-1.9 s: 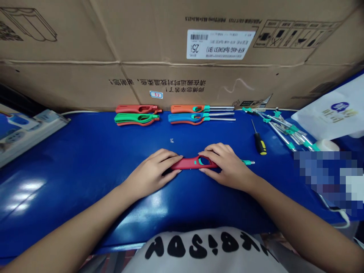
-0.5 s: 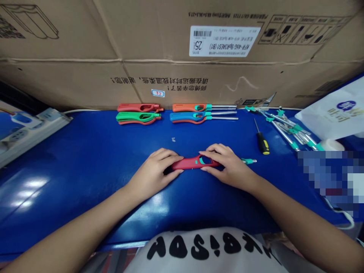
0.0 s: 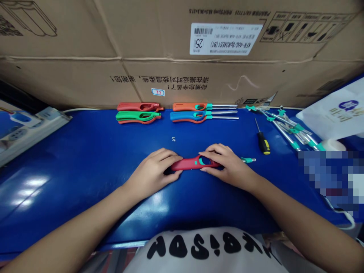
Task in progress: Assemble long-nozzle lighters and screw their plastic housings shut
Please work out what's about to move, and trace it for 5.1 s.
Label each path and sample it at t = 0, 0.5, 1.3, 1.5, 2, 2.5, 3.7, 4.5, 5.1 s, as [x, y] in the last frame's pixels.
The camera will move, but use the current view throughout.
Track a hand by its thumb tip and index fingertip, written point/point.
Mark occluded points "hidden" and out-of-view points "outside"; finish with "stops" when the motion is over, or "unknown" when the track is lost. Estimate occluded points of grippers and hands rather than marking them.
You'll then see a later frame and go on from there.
left hand: [180, 171]/[184, 160] [183, 172]/[185, 162] [185, 176]/[189, 168] [186, 177]/[190, 170] [185, 178]/[191, 167] [184, 176]/[189, 167] [183, 156]/[185, 170] [184, 176]/[190, 166] [182, 174]/[191, 164]
right hand: [203, 168]/[197, 156] [202, 169]/[196, 157] [206, 172]/[199, 162] [206, 173]/[199, 165] [211, 171]/[204, 166] [207, 172]/[200, 162] [203, 176]/[193, 160] [203, 172]/[195, 164] [205, 169]/[203, 163]

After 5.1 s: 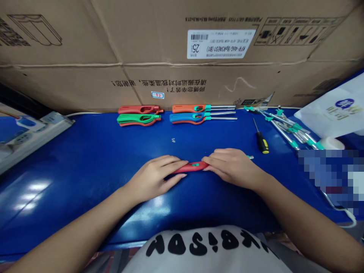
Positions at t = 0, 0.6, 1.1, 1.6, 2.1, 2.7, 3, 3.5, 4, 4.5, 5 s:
red long-nozzle lighter: [198, 165] [196, 163] [191, 154] [198, 164] [197, 169] [196, 164] [197, 159] [199, 160] [200, 155] [200, 157] [202, 160]
left hand: [182, 174]/[190, 164] [180, 172]/[188, 162] [174, 165]/[181, 154] [182, 174]/[189, 164] [188, 179]/[188, 177] [183, 175]/[187, 160] [182, 168]/[179, 161] [180, 171]/[182, 162] [181, 159]/[175, 176] [178, 162]/[170, 178] [185, 169]/[188, 155]
right hand: [205, 168]/[202, 163] [209, 164]/[208, 159] [227, 147]/[223, 144] [208, 166]/[202, 157] [213, 166]/[209, 165] [208, 164]/[205, 161] [213, 159]/[209, 155] [215, 158]/[211, 154] [218, 152]/[214, 149] [218, 156]/[211, 151] [219, 156]/[213, 152]

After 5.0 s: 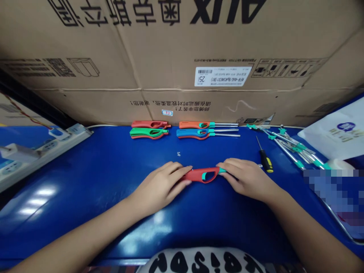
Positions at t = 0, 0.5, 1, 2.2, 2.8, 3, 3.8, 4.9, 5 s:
red long-nozzle lighter: [206, 175] [199, 127] [198, 122] [199, 122] [199, 126] [199, 126] [201, 133] stops
blue long-nozzle lighter: [198, 133] [198, 133] [198, 133] [198, 133] [199, 137] [200, 137] [199, 142] stops
left hand: [189, 183]/[193, 169] [191, 133]/[192, 127] [191, 125]/[192, 121] [191, 127]/[193, 126] [195, 138]/[192, 134] [195, 138]/[191, 134] [191, 137]/[191, 134] [190, 133]/[189, 127] [191, 134]/[190, 127]
right hand: [223, 172]/[217, 167] [241, 153]/[241, 140] [220, 163]/[214, 152] [219, 164]/[211, 152] [217, 165]/[210, 153] [217, 165]/[210, 154] [216, 169]/[207, 159] stops

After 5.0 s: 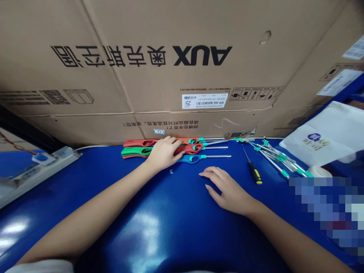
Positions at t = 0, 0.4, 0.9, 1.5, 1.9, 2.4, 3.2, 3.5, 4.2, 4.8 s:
green lighter housing half: [138, 152] [138, 152] [138, 152] [140, 154] [148, 161] [190, 196] [192, 196] [190, 191] stops
green lighter housing half: hidden hidden hidden hidden [148, 163] [190, 199] [198, 183] [199, 212] [193, 216] [194, 210]
left hand: [183, 151]/[182, 144] [183, 153]/[182, 145] [149, 158]/[148, 146] [143, 158]/[145, 152] [154, 167]/[153, 159] [186, 206]/[191, 188] [180, 200]/[182, 183] [179, 198]/[183, 186] [183, 213]/[188, 200] [181, 210]/[191, 199]
right hand: [208, 186]/[199, 177] [208, 186]/[199, 177] [208, 187]/[201, 184] [209, 187]/[201, 185] [207, 187]/[199, 176] [198, 200]/[197, 188] [212, 176]/[206, 174] [210, 195]/[209, 195] [205, 202]/[202, 195] [205, 197]/[202, 198]

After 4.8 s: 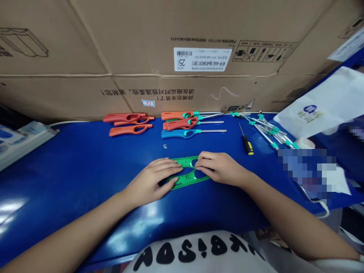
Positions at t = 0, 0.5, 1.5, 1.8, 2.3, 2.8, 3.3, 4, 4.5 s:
metal nozzle assembly with tube: hidden hidden [262, 124] [265, 120] [258, 124] [257, 125] [259, 124] [257, 123] [254, 123]
left hand: [175, 180]/[185, 170] [177, 183]/[186, 172] [177, 188]/[189, 176] [177, 188]/[189, 176] [190, 178]/[200, 172] [237, 127]/[244, 117] [238, 123]/[247, 118] [251, 110]/[254, 109] [243, 112]/[252, 112]
right hand: [199, 168]/[196, 169] [230, 132]/[225, 134] [254, 131]/[257, 129] [261, 121]/[260, 122] [254, 125]/[255, 131] [255, 127]/[251, 127] [257, 126]/[253, 125] [257, 129]/[253, 131] [253, 122]/[248, 126]

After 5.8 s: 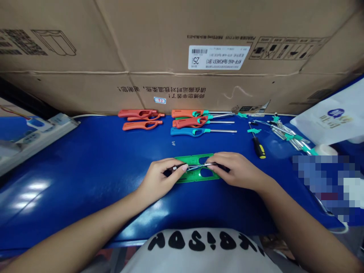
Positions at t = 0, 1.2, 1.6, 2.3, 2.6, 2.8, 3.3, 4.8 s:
metal nozzle assembly with tube: [213, 165] [213, 169] [214, 171] [217, 178] [219, 172] stops
left hand: [187, 167]/[187, 172] [182, 171]/[188, 168] [186, 171]/[190, 167] [189, 173]/[192, 168] [188, 172]/[196, 167] [188, 174]/[199, 170] [189, 174]/[197, 171] [189, 173]/[194, 170]
right hand: [210, 168]/[205, 166] [212, 173]/[209, 170] [218, 172]/[212, 172] [219, 180]/[214, 182] [221, 176]/[217, 174] [223, 173]/[218, 173] [222, 173]/[216, 173] [206, 176]/[202, 172]

